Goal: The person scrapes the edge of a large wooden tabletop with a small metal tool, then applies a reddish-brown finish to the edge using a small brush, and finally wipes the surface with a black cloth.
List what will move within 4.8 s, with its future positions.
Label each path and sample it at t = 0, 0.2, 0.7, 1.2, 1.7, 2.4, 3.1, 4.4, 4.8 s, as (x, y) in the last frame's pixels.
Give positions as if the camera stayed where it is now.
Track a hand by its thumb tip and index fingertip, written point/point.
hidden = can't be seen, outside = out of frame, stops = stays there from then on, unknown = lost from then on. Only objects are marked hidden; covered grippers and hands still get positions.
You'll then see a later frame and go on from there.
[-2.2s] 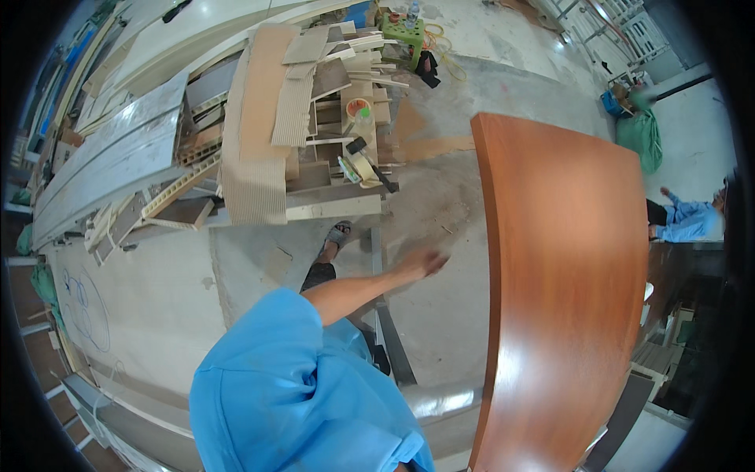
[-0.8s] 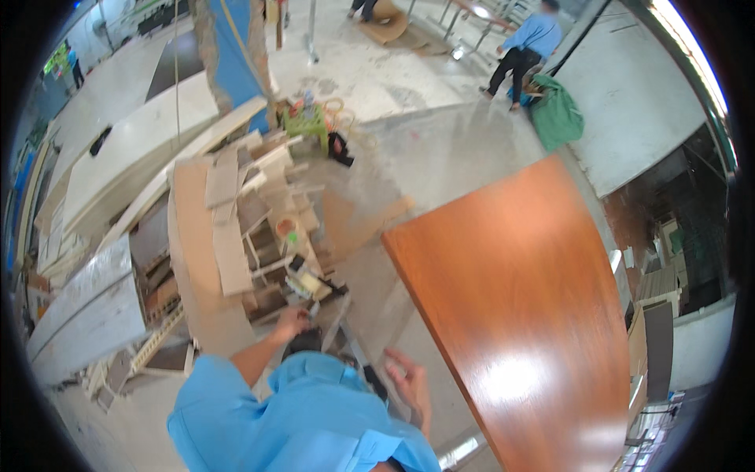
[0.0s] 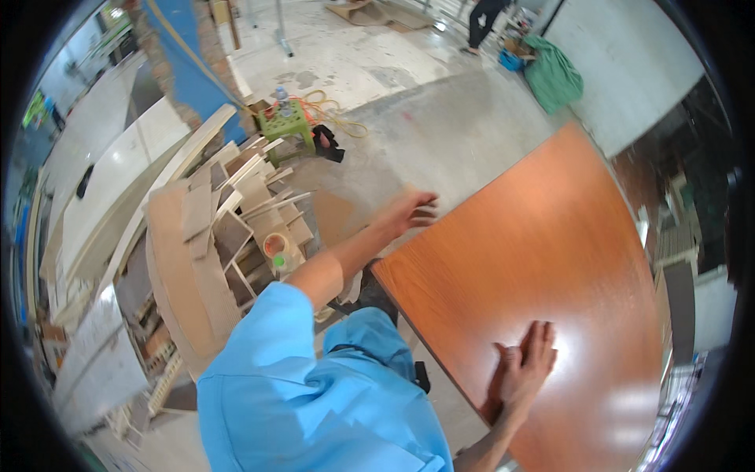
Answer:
small jar of reddish-brown finish: (269, 113) (269, 113) (269, 113) (269, 113) (269, 113) (269, 113) (268, 115) (295, 68) (416, 50)
small thin brush: hidden hidden hidden hidden hidden (269, 106) (268, 117) (410, 84) (482, 105)
small metal scraper blade: (400, 282) (425, 264) (489, 213) (356, 134) (288, 128) (276, 138) hidden hidden hidden
left hand: (428, 192)/(437, 199) (492, 165)/(500, 199) (491, 210)/(490, 231) (360, 141)/(358, 145) (294, 128)/(290, 133) (280, 138)/(276, 141) (279, 123)/(265, 122) (303, 76)/(291, 69) (415, 62)/(422, 54)
right hand: (514, 352)/(541, 325) (530, 358)/(556, 343) (511, 365)/(533, 374) (493, 158)/(506, 158) (441, 76)/(441, 78) (274, 101)/(273, 103) (271, 115)/(269, 117) (409, 85)/(407, 88) (475, 103)/(473, 105)

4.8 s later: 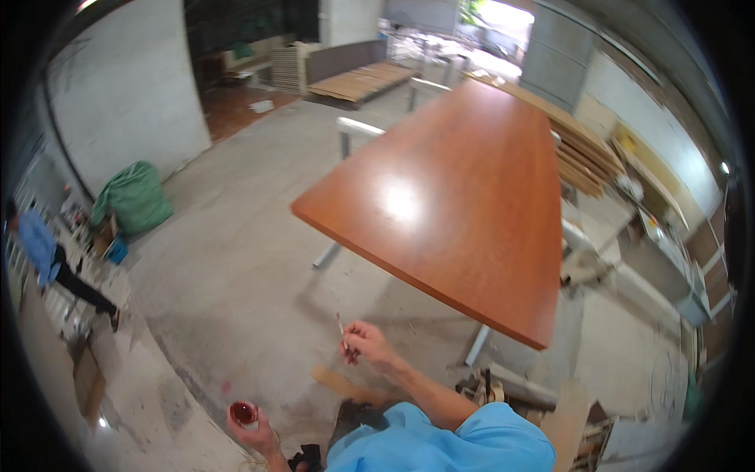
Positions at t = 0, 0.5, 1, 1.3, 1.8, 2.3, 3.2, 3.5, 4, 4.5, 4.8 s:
small jar of reddish-brown finish: (244, 414) (353, 313) (499, 296) (518, 282) (492, 257) (468, 243) (547, 197) (550, 189) (537, 181) (511, 183) (502, 185)
small thin brush: (342, 329) (519, 330) (579, 328) (564, 310) (535, 325) (453, 309) (557, 198) (555, 193) (556, 192) (536, 190) (531, 190)
left hand: (259, 411)/(235, 404) (357, 330)/(350, 304) (489, 315)/(488, 290) (505, 301)/(504, 276) (484, 277)/(480, 255) (461, 263)/(454, 239) (541, 221)/(537, 196) (543, 212)/(540, 188) (533, 203)/(528, 182) (512, 196)/(501, 179) (504, 195)/(493, 179)
right hand: (344, 337)/(344, 339) (511, 339)/(514, 338) (573, 333)/(573, 332) (559, 315)/(558, 315) (527, 326)/(523, 324) (450, 310)/(444, 312) (564, 201)/(564, 195) (561, 195)/(561, 190) (562, 193)/(562, 192) (539, 192)/(538, 192) (534, 192)/(534, 191)

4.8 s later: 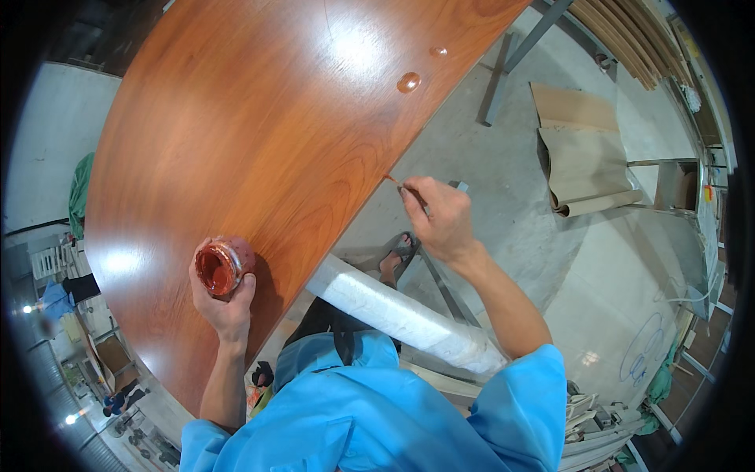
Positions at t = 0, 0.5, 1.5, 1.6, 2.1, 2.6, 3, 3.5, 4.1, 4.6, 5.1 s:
small jar of reddish-brown finish: (223, 265) (220, 269) (208, 279) (208, 279) (206, 276) (203, 277) (204, 267) (203, 269) (210, 263) (216, 263) (222, 265)
small thin brush: (396, 184) (411, 155) (445, 110) (431, 143) (453, 97) (489, 58) (507, 44) (494, 63) (391, 208) (397, 213) (394, 205)
left hand: (245, 276)/(207, 243) (241, 282)/(203, 245) (229, 286)/(188, 259) (227, 287)/(186, 258) (224, 284)/(186, 259) (218, 282)/(180, 261) (221, 274)/(180, 254) (222, 275)/(180, 258) (232, 270)/(190, 246) (241, 271)/(194, 241) (248, 274)/(201, 243)
right hand: (406, 193)/(410, 188) (414, 179)/(418, 174) (442, 140)/(447, 134) (439, 143)/(443, 136) (468, 103)/(472, 99) (498, 67)/(498, 66) (512, 53)/(513, 53) (498, 75)/(501, 76) (407, 209)/(410, 202) (397, 222)/(396, 214) (396, 213)/(403, 202)

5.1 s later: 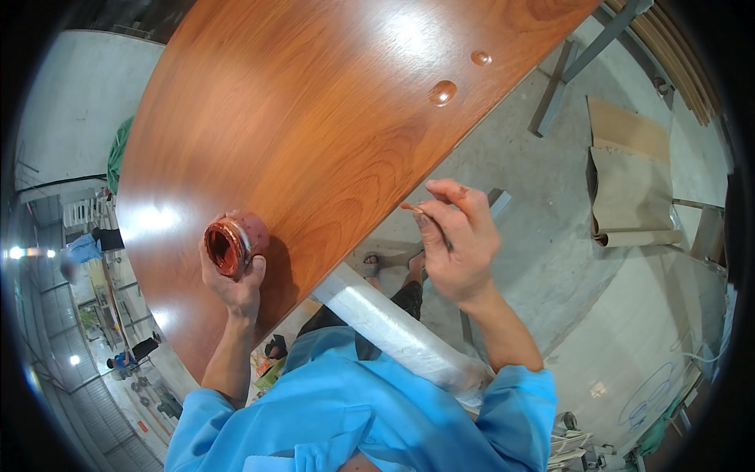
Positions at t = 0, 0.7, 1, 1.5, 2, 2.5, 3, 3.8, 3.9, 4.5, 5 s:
small jar of reddish-brown finish: (235, 243) (236, 245) (234, 245) (235, 247) (234, 246) (232, 242) (241, 262) (499, 389) (529, 389) (557, 378) (525, 364)
small thin brush: (414, 209) (383, 236) (369, 263) (348, 306) (329, 344) (353, 350) (383, 356) (592, 407) (608, 398) (575, 413) (558, 380)
left hand: (258, 256)/(217, 218) (258, 258)/(218, 220) (258, 257)/(216, 220) (259, 259)/(217, 221) (260, 258)/(217, 219) (258, 252)/(217, 217) (266, 278)/(233, 240) (506, 401)/(498, 377) (536, 402)/(525, 378) (565, 379)/(545, 376) (535, 367)/(507, 357)
right hand: (416, 218)/(424, 207) (389, 251)/(393, 241) (385, 266)/(390, 258) (361, 287)/(365, 278) (351, 333)/(360, 328) (361, 321)/(369, 315) (389, 370)/(386, 366) (590, 418)/(593, 416) (606, 409)/(608, 406) (595, 409)/(595, 414) (579, 383)/(580, 382)

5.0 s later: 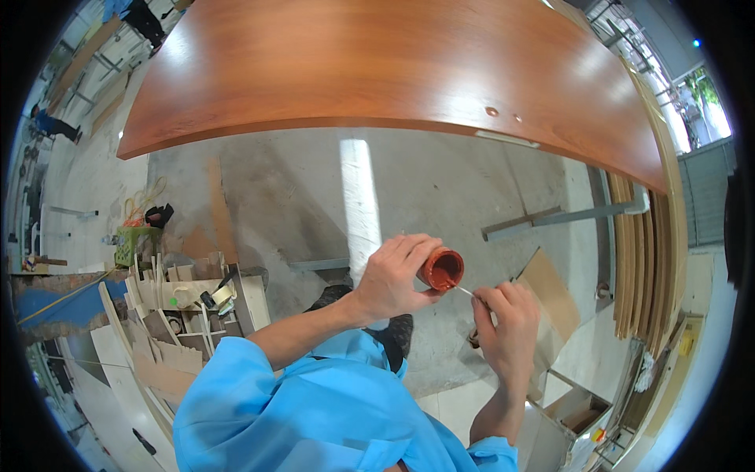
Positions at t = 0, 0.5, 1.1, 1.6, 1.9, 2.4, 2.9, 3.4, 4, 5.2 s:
small jar of reddish-brown finish: (441, 269) (407, 238) (402, 242) (399, 244) (393, 245) (387, 244) (378, 244) stops
small thin brush: (464, 290) (433, 160) (419, 140) (436, 142) (403, 140) (451, 141) (456, 140) (432, 143) (394, 151) (424, 140)
left hand: (440, 289)/(440, 243) (412, 255)/(402, 211) (406, 260)/(399, 212) (404, 261)/(397, 212) (402, 264)/(394, 214) (398, 263)/(390, 215) (387, 265)/(381, 218) (385, 267)/(375, 219) (393, 270)/(378, 220) (397, 268)/(381, 218)
right hand: (477, 304)/(481, 299) (433, 177)/(435, 171) (416, 151)/(418, 147) (433, 151)/(436, 147) (411, 149)/(414, 147) (458, 154)/(462, 149) (465, 152)/(468, 149) (442, 155)/(448, 151) (413, 160)/(419, 157) (433, 151)/(440, 145)

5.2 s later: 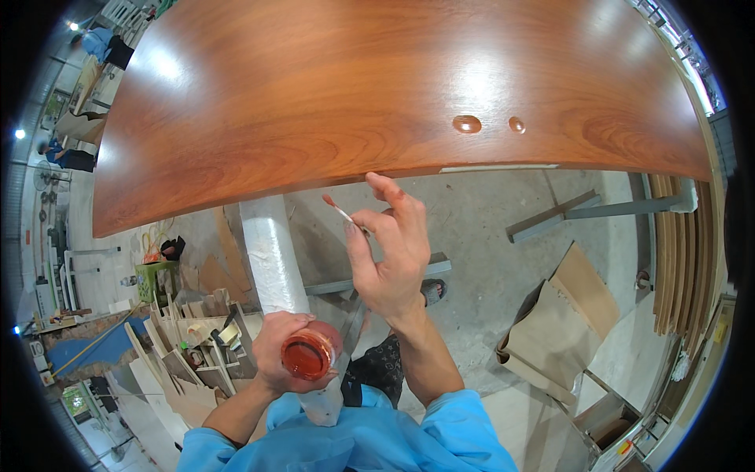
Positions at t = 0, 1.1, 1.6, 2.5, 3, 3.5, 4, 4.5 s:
small jar of reddish-brown finish: (310, 352) (311, 353) (301, 352) (309, 322) (382, 311) (435, 304) (450, 297) (465, 288)
small thin brush: (340, 210) (393, 195) (472, 179) (591, 171) (596, 184) (614, 175) (653, 173) (646, 172)
left hand: (339, 371)/(304, 323) (339, 372)/(304, 324) (328, 371)/(294, 321) (343, 340)/(294, 290) (410, 331)/(365, 279) (461, 324)/(416, 271) (468, 315)/(437, 263) (481, 306)/(454, 254)
right hand: (360, 223)/(368, 213) (401, 204)/(405, 201) (475, 191)/(481, 186) (578, 184)/(582, 187) (593, 187)/(597, 192) (617, 180)/(618, 182) (645, 182)/(646, 185) (649, 181)/(648, 183)

